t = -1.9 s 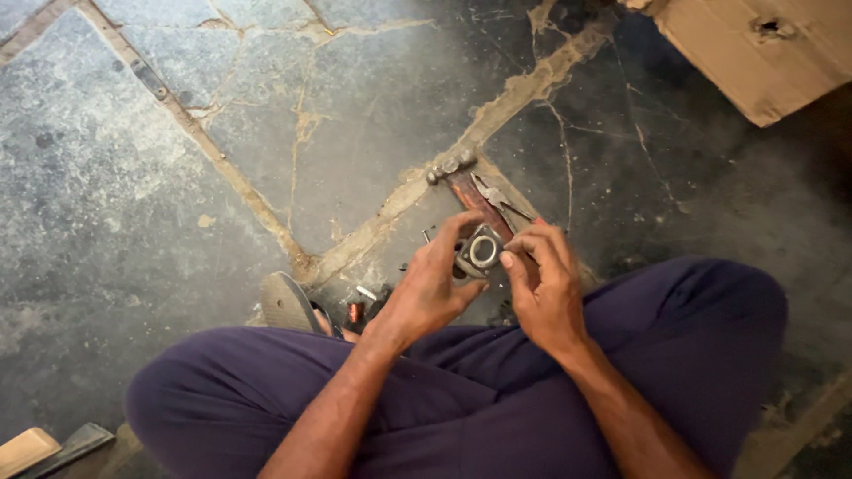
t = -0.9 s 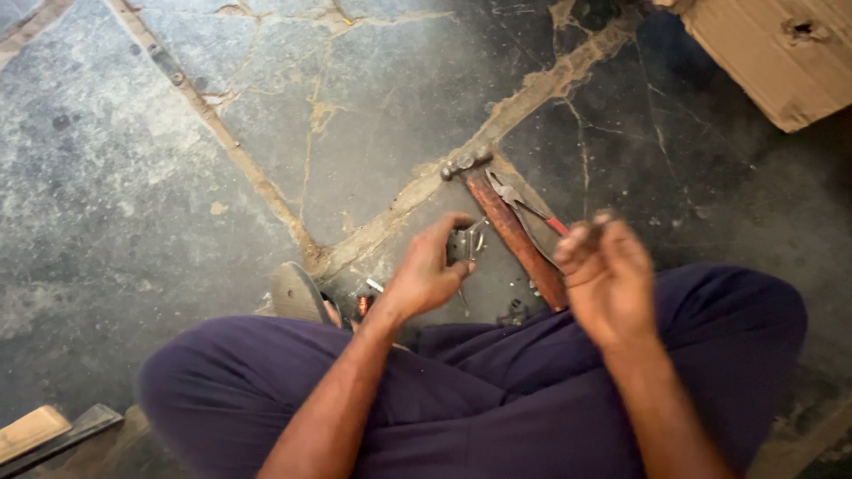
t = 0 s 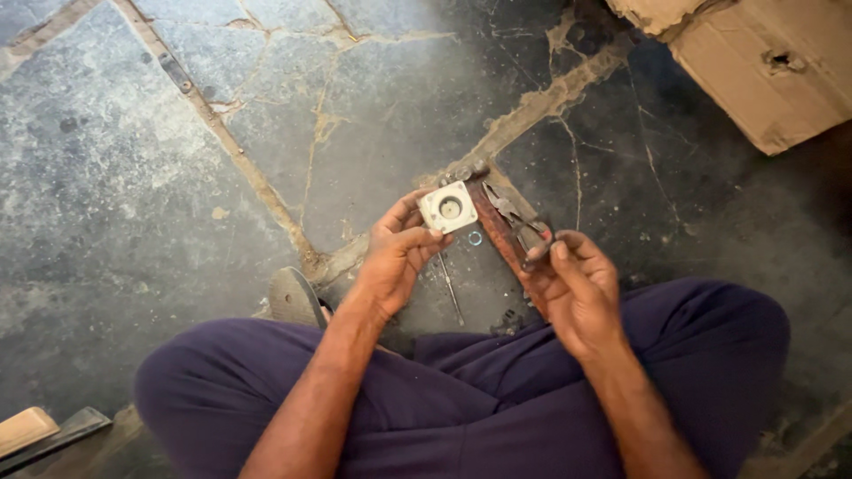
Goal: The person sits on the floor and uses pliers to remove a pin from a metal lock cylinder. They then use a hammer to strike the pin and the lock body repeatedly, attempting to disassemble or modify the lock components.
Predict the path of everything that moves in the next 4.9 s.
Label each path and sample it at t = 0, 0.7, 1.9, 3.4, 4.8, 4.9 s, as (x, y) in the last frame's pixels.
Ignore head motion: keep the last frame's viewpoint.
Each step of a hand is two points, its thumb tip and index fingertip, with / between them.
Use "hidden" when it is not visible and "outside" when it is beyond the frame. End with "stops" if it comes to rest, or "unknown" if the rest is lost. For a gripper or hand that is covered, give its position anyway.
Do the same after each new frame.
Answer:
square metal lock body: (449, 209) (461, 218) (506, 249) (431, 242) (452, 250) (453, 251)
thin metal punch rod: (451, 287) (451, 287) (451, 287) (451, 287) (528, 232) (522, 232)
left hand: (435, 234)/(435, 193) (448, 243)/(447, 201) (497, 282)/(501, 222) (427, 245)/(431, 226) (457, 263)/(451, 232) (455, 263)/(455, 232)
right hand: (556, 250)/(551, 243) (539, 249)/(535, 228) (501, 276)/(535, 229) (509, 261)/(517, 237) (516, 240)/(515, 229) (517, 238)/(513, 228)

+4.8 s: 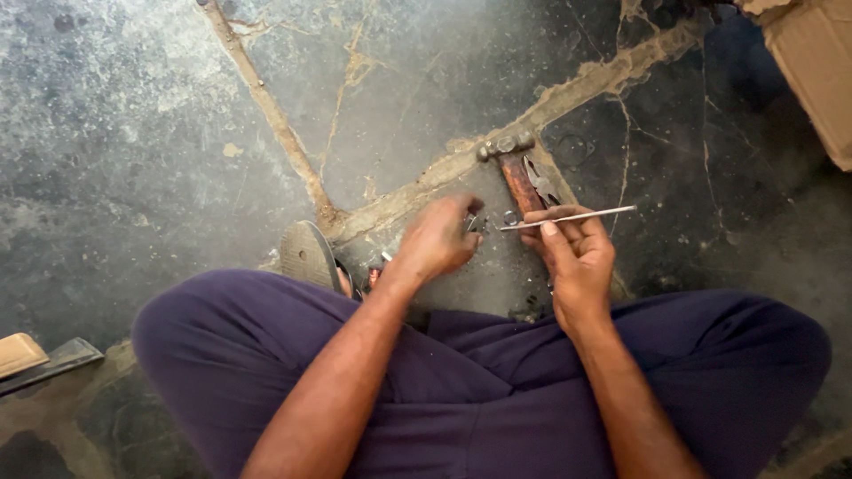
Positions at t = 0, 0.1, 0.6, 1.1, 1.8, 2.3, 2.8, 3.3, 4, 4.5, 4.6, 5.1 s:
ball-peen hammer with wooden handle: (527, 197) (527, 197) (527, 197) (527, 197) (527, 197) (527, 197) (527, 197) (527, 197) (530, 207) (539, 205) (560, 204) (573, 262)
thin metal punch rod: (568, 218) (562, 217) (530, 227) (510, 221) (517, 221) (486, 195) stops
left hand: (477, 238)/(476, 204) (475, 238)/(479, 205) (465, 235)/(480, 202) (471, 233)/(479, 198) (494, 237)/(504, 187) (491, 210)/(490, 191) (491, 212)/(479, 200) (494, 213)/(480, 202) (493, 214)/(487, 207) stops
right hand: (548, 223)/(548, 211) (549, 222)/(545, 210) (522, 227)/(529, 218) (499, 223)/(509, 216) (513, 222)/(520, 214) (526, 224)/(535, 203) (533, 227)/(555, 201) (524, 239)/(552, 201) (524, 246)/(549, 207) (535, 221)/(551, 196) (547, 225)/(554, 207) (563, 304)/(595, 242)

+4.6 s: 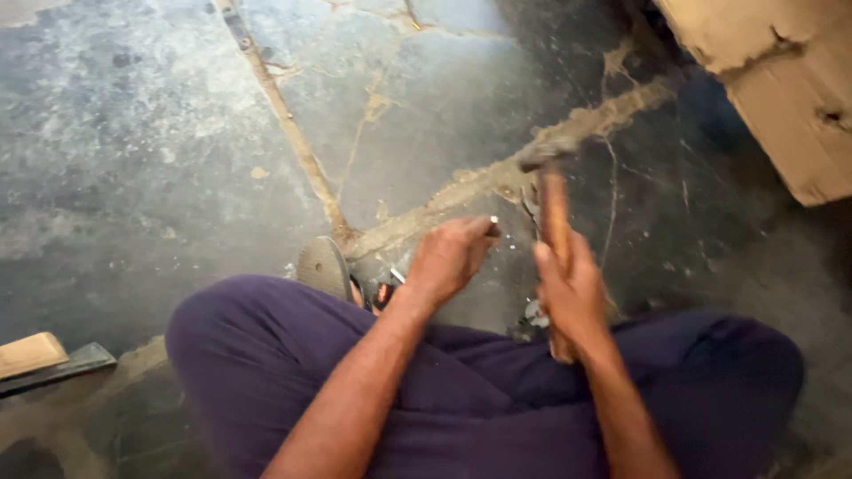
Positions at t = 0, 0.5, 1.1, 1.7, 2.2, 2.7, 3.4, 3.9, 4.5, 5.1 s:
ball-peen hammer with wooden handle: (555, 226) (568, 274) (574, 284) (562, 283) (607, 294) (584, 292) (559, 288) (537, 280) (539, 285) (575, 293)
left hand: (493, 241)/(492, 234) (497, 239)/(492, 233) (493, 248)/(490, 242) (492, 244)/(491, 239) (494, 245)/(491, 239) (491, 249)/(492, 243) (488, 248)/(492, 243) (492, 253)/(493, 247) (481, 252)/(488, 246) (485, 255)/(484, 251)
right hand: (543, 249)/(550, 233) (559, 319)/(587, 263) (562, 321)/(585, 269) (555, 330)/(579, 276) (598, 350)/(618, 296) (581, 350)/(601, 296) (558, 341)/(590, 279) (552, 335)/(577, 269) (549, 341)/(574, 279) (573, 343)/(605, 285)

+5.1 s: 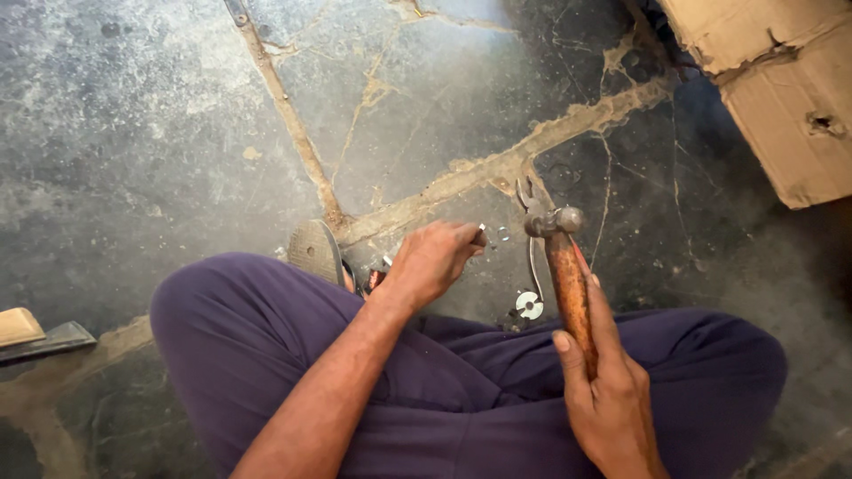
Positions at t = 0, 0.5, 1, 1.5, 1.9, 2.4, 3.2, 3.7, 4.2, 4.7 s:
ball-peen hammer with wooden handle: (568, 283) (545, 278) (680, 320) (591, 289) (595, 289) (560, 285) (550, 286) (549, 285) (524, 275) (538, 277)
right hand: (563, 335)/(597, 278) (544, 338)/(576, 273) (605, 351)/(680, 286) (576, 337)/(619, 281) (584, 337)/(625, 283) (552, 342)/(589, 281) (548, 342)/(580, 284) (546, 342)/(581, 282) (532, 335)/(553, 273) (547, 337)/(588, 277)

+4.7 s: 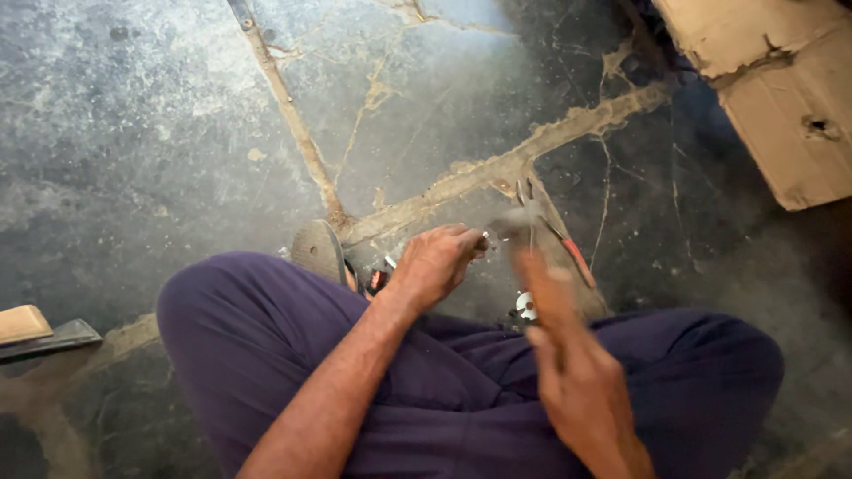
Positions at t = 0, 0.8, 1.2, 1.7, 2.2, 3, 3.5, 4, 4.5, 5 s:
ball-peen hammer with wooden handle: (538, 277) (524, 214) (526, 207) (528, 206) stops
thin metal punch rod: (482, 239) (442, 196) (455, 219) (454, 166) (470, 209) (466, 217) (465, 215) (473, 221) (473, 224) (474, 230)
left hand: (471, 255)/(478, 247) (448, 213)/(438, 219) (446, 257)/(438, 227) (457, 187)/(462, 199) (476, 225)/(472, 217) (473, 227)/(469, 221) (474, 227)/(473, 220) (478, 234)/(481, 224) (477, 237)/(480, 229) (473, 242)/(476, 236)
right hand: (547, 337)/(587, 278) (521, 245)/(546, 205) (521, 238)/(542, 211) stops

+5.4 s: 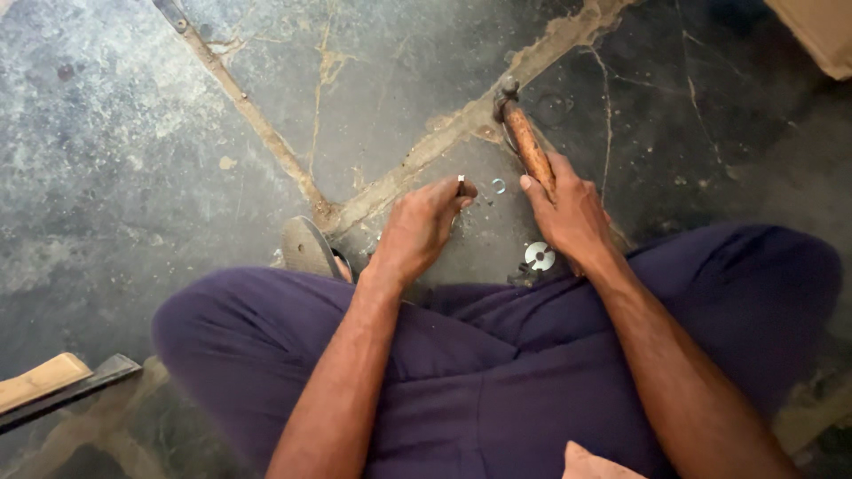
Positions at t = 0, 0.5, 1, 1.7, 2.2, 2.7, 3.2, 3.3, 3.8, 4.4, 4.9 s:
ball-peen hammer with wooden handle: (528, 148) (580, 130) (516, 218) (545, 228) (539, 226) (521, 229) (515, 228) (517, 227) (513, 237) (560, 220) (541, 232)
thin metal punch rod: (461, 188) (464, 189) (470, 195) (477, 196) (473, 192) (467, 195) (466, 194) (466, 196) (463, 197) (455, 187) (467, 196)
right hand: (525, 179)/(544, 151) (568, 189)/(592, 134) (534, 277)/(544, 202) (558, 288)/(585, 208) (552, 284)/(576, 211) (541, 286)/(554, 217) (534, 287)/(541, 214) (538, 287)/(550, 213) (532, 289)/(546, 219) (563, 278)/(595, 206) (545, 289)/(571, 216)

